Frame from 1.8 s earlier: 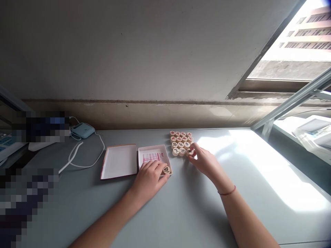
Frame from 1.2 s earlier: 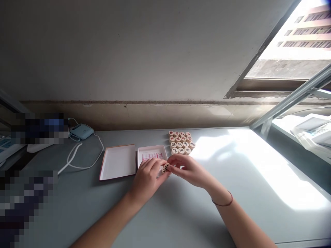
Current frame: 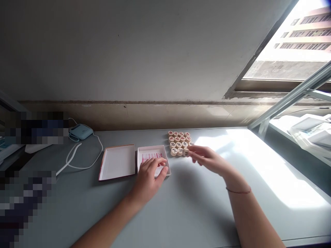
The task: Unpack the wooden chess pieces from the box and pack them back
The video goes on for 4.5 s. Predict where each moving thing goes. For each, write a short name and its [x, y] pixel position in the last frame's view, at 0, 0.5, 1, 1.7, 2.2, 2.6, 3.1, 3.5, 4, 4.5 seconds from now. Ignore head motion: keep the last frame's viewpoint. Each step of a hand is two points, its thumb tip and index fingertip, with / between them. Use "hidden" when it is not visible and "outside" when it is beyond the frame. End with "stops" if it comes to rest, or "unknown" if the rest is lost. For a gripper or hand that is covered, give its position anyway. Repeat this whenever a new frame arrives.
white box tray: [153, 161] [153, 161] [153, 161] [153, 163] [155, 162] [156, 162] [156, 152] stops
red-edged box lid: [117, 163] [117, 163] [117, 163] [117, 163] [120, 160] [123, 160] [125, 155] stops
folded plastic chessboard sheet: [151, 158] [151, 158] [151, 158] [151, 161] [188, 169] [188, 166] [185, 167] [189, 167] stops
wooden chess piece, black character: [186, 151] [194, 150] stops
left hand: [165, 167]/[167, 164] [161, 167]/[167, 166] [164, 175]/[164, 171] [140, 163]/[142, 157] [151, 175]/[143, 175] [153, 174]/[141, 179] [153, 163]/[145, 166] [159, 175]/[153, 179] [158, 185]/[154, 192] [159, 184]/[154, 192]
right hand: [186, 153]/[185, 158] [194, 148]/[202, 158] [191, 153]/[197, 156] [156, 157]/[154, 158] [191, 161]/[193, 158] [192, 161]/[192, 156] [185, 164]/[183, 159] [162, 181]/[165, 186] [163, 181]/[166, 185] [163, 181]/[167, 186]

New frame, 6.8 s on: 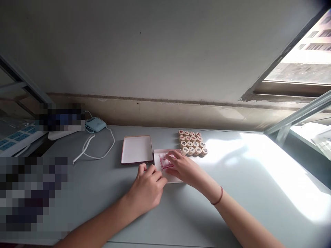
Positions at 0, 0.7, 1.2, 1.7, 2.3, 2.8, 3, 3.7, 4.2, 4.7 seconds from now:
white box tray: [170, 166] [176, 173] stops
folded plastic chessboard sheet: [168, 163] [169, 167] [173, 172] stops
wooden chess piece, red character: [181, 132] [181, 132] [180, 132] [179, 132] [160, 161] hidden hidden hidden hidden hidden
wooden chess piece, red character: hidden hidden hidden hidden [167, 156] [161, 162] [161, 160] hidden hidden hidden
wooden chess piece, red character: [187, 133] [187, 133] [187, 133] [187, 133] [187, 133] [187, 133] [187, 133] [177, 145] [168, 156] [166, 163]
wooden chess piece, red character: hidden hidden hidden hidden hidden hidden hidden hidden [171, 157] [180, 150]
left hand: [160, 184]/[161, 187] [152, 160]/[151, 151] [153, 150]/[154, 150] [155, 155]/[155, 156] [155, 158]/[162, 152] [159, 166]/[163, 151] [160, 164]/[164, 152] [168, 161]/[165, 155] [169, 159]/[172, 151] [166, 163]/[167, 164]
right hand: [169, 169]/[166, 162] [164, 174]/[165, 166] [178, 131]/[179, 130] [180, 133]/[178, 133] [164, 158]/[160, 155] [164, 162]/[159, 161] [167, 159]/[161, 159] [186, 133]/[185, 133] [168, 157]/[167, 154] [179, 152]/[177, 148]

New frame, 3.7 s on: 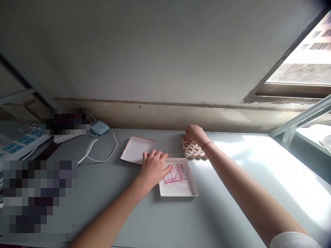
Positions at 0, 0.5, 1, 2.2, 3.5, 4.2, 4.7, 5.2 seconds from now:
wooden chess piece, red character: [180, 147] [170, 158] [169, 165] stops
wooden chess piece, red character: hidden [173, 159] [182, 153] hidden hidden hidden hidden hidden
wooden chess piece, red character: hidden hidden hidden hidden [183, 159] [175, 164] stops
wooden chess piece, red character: [201, 137] [201, 137] [201, 137] [201, 137] [201, 137] [201, 137] [201, 137] [177, 166]
left hand: [170, 164]/[167, 157] [171, 162]/[174, 154] [168, 166]/[169, 166] [166, 166]/[168, 163] [175, 168]/[173, 167] [169, 166]/[169, 162] [170, 170]/[170, 161] [181, 171]/[183, 162]
right hand: [188, 136]/[187, 135] [170, 159]/[169, 157] [181, 155]/[179, 150] [193, 134]/[193, 132] [183, 162]/[180, 158] [177, 166]/[179, 167] [194, 135]/[199, 138] [177, 167]/[179, 168]

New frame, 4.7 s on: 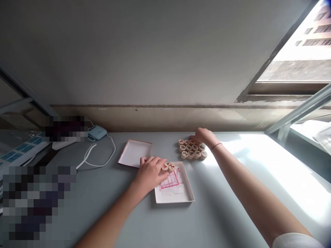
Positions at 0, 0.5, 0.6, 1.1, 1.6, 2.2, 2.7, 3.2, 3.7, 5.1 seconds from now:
wooden chess piece, red character: [198, 137] [173, 167] [173, 167] [176, 167] [179, 168] hidden hidden hidden hidden hidden
wooden chess piece, red character: hidden [176, 167] [176, 166] [191, 158] [182, 161] [178, 163] stops
wooden chess piece, red character: [182, 141] [182, 141] [182, 141] [182, 141] [182, 141] [182, 141] [182, 141] [182, 141] hidden [160, 178]
left hand: [168, 172]/[167, 163] [177, 172]/[179, 163] [176, 172]/[179, 165] [178, 169]/[179, 170] [177, 169]/[178, 169] [165, 172]/[164, 170] [159, 175]/[159, 171] [160, 169]/[162, 162] [159, 169]/[161, 166] [159, 179]/[163, 182]
right hand: [191, 136]/[196, 138] [173, 169]/[176, 170] [175, 167]/[178, 166] [188, 153]/[187, 152] [181, 162]/[182, 162] [179, 167]/[174, 163] [176, 169]/[171, 163] [180, 168]/[175, 166] [178, 142]/[179, 139] [176, 160]/[175, 158]

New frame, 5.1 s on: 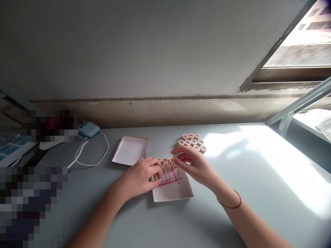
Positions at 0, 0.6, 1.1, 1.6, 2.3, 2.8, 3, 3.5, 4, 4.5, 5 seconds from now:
wooden chess piece, red character: [174, 157] [156, 173] [155, 172] [156, 172] [156, 172] [156, 172] [156, 172] [156, 172] [156, 172] hidden hidden
wooden chess piece, red character: [185, 136] [185, 136] [185, 136] [183, 134] [165, 154] [163, 175] [164, 175] hidden hidden hidden hidden
wooden chess piece, red character: hidden hidden hidden hidden [168, 155] [179, 151] [175, 158] [163, 172] stops
wooden chess piece, red character: [191, 136] [191, 136] [191, 136] [191, 136] [191, 136] [191, 136] [191, 136] [191, 136] [190, 133] [181, 139] [173, 164]
left hand: [155, 178]/[159, 182] [147, 159]/[154, 161] [149, 159]/[153, 163] [150, 160]/[154, 163] [166, 166]/[165, 150] [162, 176]/[165, 177] [163, 176]/[164, 175] [162, 176]/[162, 162] [162, 177]/[162, 159] [162, 164]/[165, 155] [170, 169]/[175, 161]
right hand: [173, 158]/[172, 155] [162, 177]/[154, 177] [163, 177]/[159, 179] [181, 135]/[181, 133] [165, 156]/[165, 151] [177, 153]/[177, 150] [176, 164]/[172, 158] [166, 174]/[164, 176] [188, 133]/[187, 132] [179, 142]/[178, 138] [177, 163]/[174, 158]

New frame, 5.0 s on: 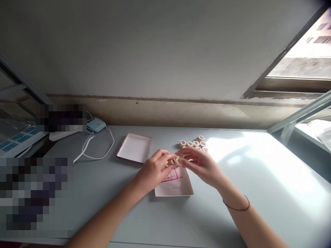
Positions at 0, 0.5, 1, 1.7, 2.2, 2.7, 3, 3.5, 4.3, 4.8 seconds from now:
wooden chess piece, red character: [176, 161] [175, 170] hidden hidden hidden hidden hidden hidden hidden hidden
wooden chess piece, red character: [179, 160] [183, 162] [174, 168] stops
wooden chess piece, red character: [201, 138] [201, 138] [201, 138] [201, 137] [186, 142] [179, 161] [182, 172] hidden hidden hidden
wooden chess piece, red character: hidden hidden hidden hidden hidden [192, 145] [194, 152] [181, 169] stops
left hand: [173, 165]/[178, 158] [177, 174]/[175, 173] [174, 173]/[172, 157] [169, 172]/[172, 158] [177, 166]/[176, 147] [180, 165]/[182, 161] [182, 171]/[183, 174] [175, 173]/[173, 159] [173, 175]/[173, 157] [169, 160]/[170, 146]
right hand: [180, 159]/[177, 155] [186, 167]/[179, 164] [178, 171]/[176, 173] [198, 136]/[200, 137] [185, 142]/[185, 141] [193, 150]/[192, 148] [195, 154]/[193, 151] [186, 171]/[183, 174] [183, 142]/[182, 139] [170, 144]/[170, 142]

